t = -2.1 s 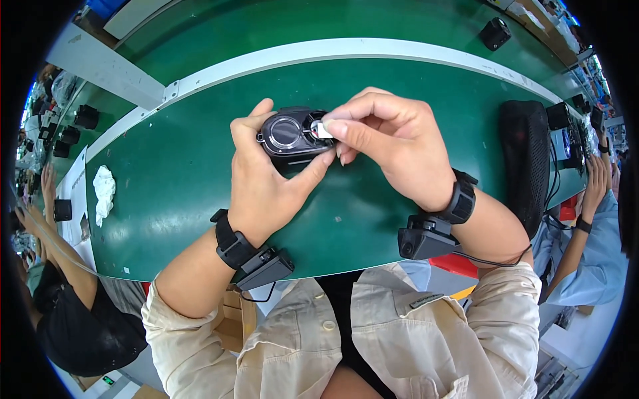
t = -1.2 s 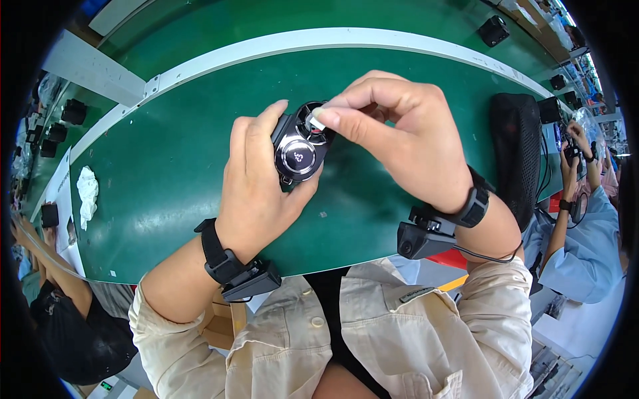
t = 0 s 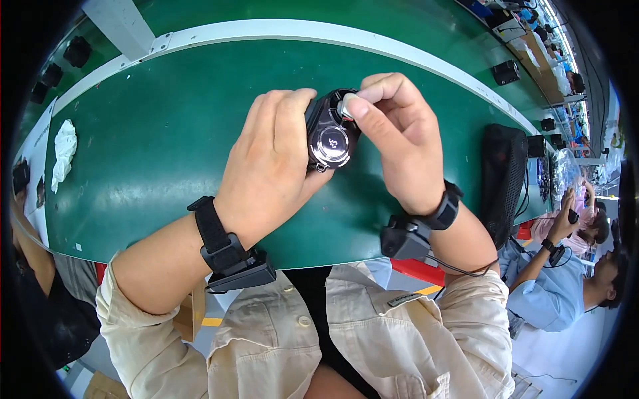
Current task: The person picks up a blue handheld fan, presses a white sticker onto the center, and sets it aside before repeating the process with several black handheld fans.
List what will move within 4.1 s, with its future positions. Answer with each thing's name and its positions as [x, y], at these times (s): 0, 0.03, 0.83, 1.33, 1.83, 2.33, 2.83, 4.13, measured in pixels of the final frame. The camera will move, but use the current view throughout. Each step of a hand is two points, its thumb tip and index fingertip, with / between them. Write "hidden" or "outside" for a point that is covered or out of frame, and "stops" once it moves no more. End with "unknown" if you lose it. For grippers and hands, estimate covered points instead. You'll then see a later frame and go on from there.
black handheld fan: [330, 131] [331, 131] [328, 136] [325, 145] [317, 146] [315, 145] [317, 153] [335, 167]
left hand: [323, 154]/[310, 89] [323, 155]/[311, 90] [316, 156]/[309, 99] [326, 163]/[315, 108] [324, 164]/[311, 101] [319, 153]/[299, 91] [320, 151]/[303, 97] [330, 152]/[345, 121]
right hand: [351, 105]/[359, 103] [352, 106]/[359, 103] [343, 99]/[306, 90] [349, 98]/[305, 87] [337, 123]/[301, 101] [381, 90]/[307, 87] [321, 180]/[308, 107] [346, 229]/[319, 178]

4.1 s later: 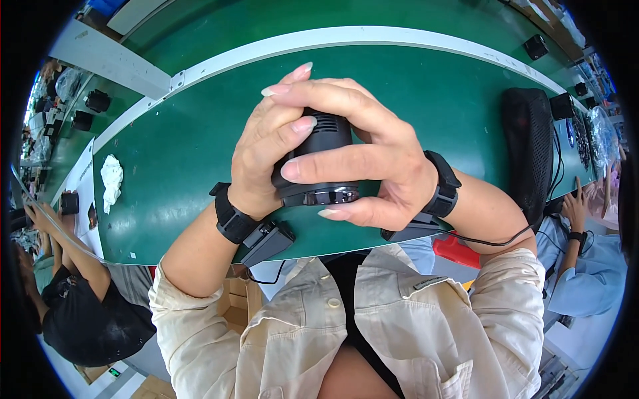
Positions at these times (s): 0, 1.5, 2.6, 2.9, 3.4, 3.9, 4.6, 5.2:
black handheld fan: [318, 160] [293, 125] [284, 138] [287, 136] [275, 136] [286, 123] [297, 132] [321, 145]
left hand: [324, 147]/[316, 119] [249, 90]/[300, 80] [224, 80]/[288, 86] [242, 76]/[288, 87] [237, 84]/[283, 88] [294, 119]/[286, 105] [333, 144]/[273, 99] [342, 153]/[315, 112]
right hand: [334, 212]/[295, 170] [279, 179]/[309, 54] [275, 170]/[268, 82] [276, 163]/[271, 87] [275, 175]/[259, 89] [331, 53]/[273, 79] [326, 57]/[267, 91] [354, 39]/[286, 90]

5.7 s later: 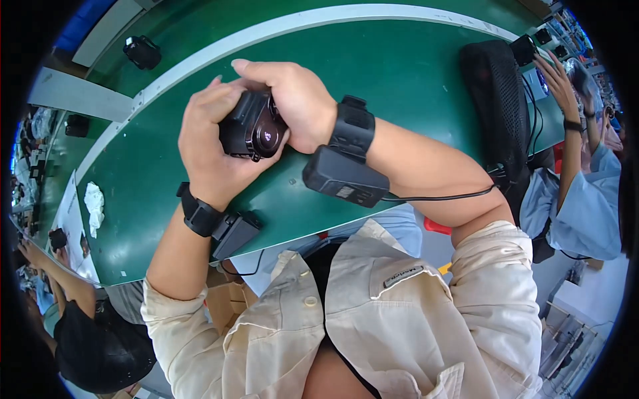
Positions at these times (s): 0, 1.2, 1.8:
black handheld fan: [253, 125] [233, 126] [244, 101]
left hand: [280, 131]/[242, 93] [270, 148]/[212, 89] [280, 133]/[227, 71]
right hand: [242, 54]/[225, 88] [222, 74]/[208, 101] [253, 40]/[230, 83]

